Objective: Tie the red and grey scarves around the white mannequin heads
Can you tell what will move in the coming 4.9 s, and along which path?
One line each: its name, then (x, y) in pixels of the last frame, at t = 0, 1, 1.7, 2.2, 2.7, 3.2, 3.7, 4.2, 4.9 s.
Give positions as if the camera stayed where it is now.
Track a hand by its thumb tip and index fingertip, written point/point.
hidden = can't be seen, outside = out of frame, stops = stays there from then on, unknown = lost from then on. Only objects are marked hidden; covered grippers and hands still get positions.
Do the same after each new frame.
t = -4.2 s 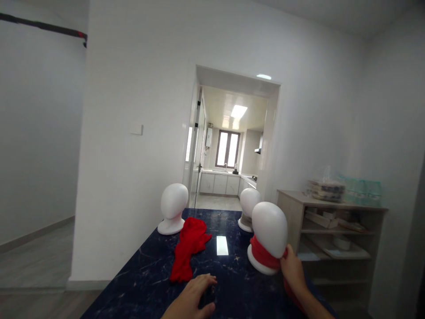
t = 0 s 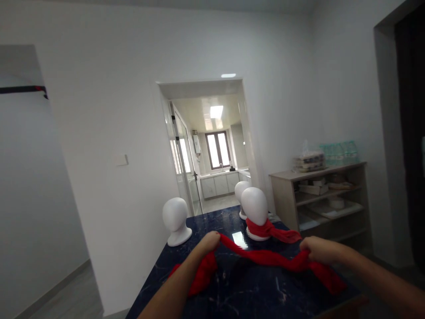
red scarf: (260, 257) (249, 223) (265, 178) (256, 221) (257, 222) (271, 234) (286, 240) (282, 257) (263, 255)
left hand: (231, 236)/(229, 232) (202, 155)/(212, 150) (188, 169)/(195, 165) (179, 181)/(185, 182) (190, 185)/(189, 183) (185, 184)/(191, 181) (194, 215)/(187, 216) (241, 284)/(237, 251) (201, 250)/(203, 249)
right hand: (312, 260)/(310, 260) (236, 226)/(239, 226) (299, 190)/(298, 187) (289, 229)/(287, 237) (298, 234)/(289, 236) (330, 255)/(332, 267) (333, 241)/(328, 237) (321, 242)/(314, 239) (315, 235)/(312, 237)

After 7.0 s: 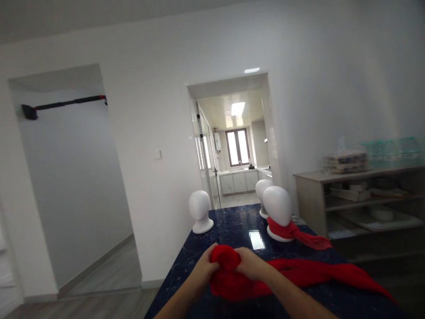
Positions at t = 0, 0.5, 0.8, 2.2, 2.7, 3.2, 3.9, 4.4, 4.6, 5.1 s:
white mannequin head: (201, 211) (201, 211) (201, 211) (200, 209) (202, 207) (235, 226) (249, 241) stops
red scarf: (262, 279) (259, 284) (260, 285) (281, 269) (295, 270) (305, 268) (298, 263) (281, 276) (280, 281) (284, 290)
left hand: (224, 268)/(224, 254) (231, 271)/(233, 273) (233, 277)/(231, 286) (206, 225)/(197, 219) (209, 219)/(201, 216) (243, 243)/(230, 232) (241, 261)/(227, 241) (245, 233)/(246, 230) (242, 231)/(241, 228) (251, 234)/(253, 231)

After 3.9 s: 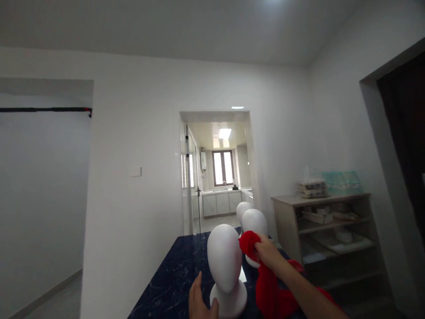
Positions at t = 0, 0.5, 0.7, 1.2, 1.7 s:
red scarf: (271, 289) (254, 304) (253, 309) (255, 318) (261, 249)
left hand: (217, 295)/(204, 272) (222, 259)/(223, 255) (219, 257)/(219, 253) (226, 259)/(229, 256) (214, 227)/(217, 219)
right hand: (253, 246)/(248, 244) (230, 271)/(227, 265) (228, 292)/(222, 269) (228, 273)/(226, 281) (255, 242)/(258, 253)

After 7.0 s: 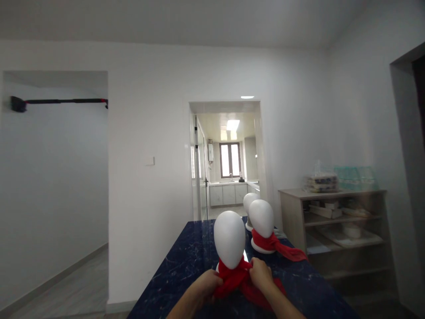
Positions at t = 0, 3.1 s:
white mannequin head: (230, 245) (237, 251)
red scarf: (238, 280) (253, 273)
right hand: (252, 267)/(250, 268) (265, 273)/(259, 249)

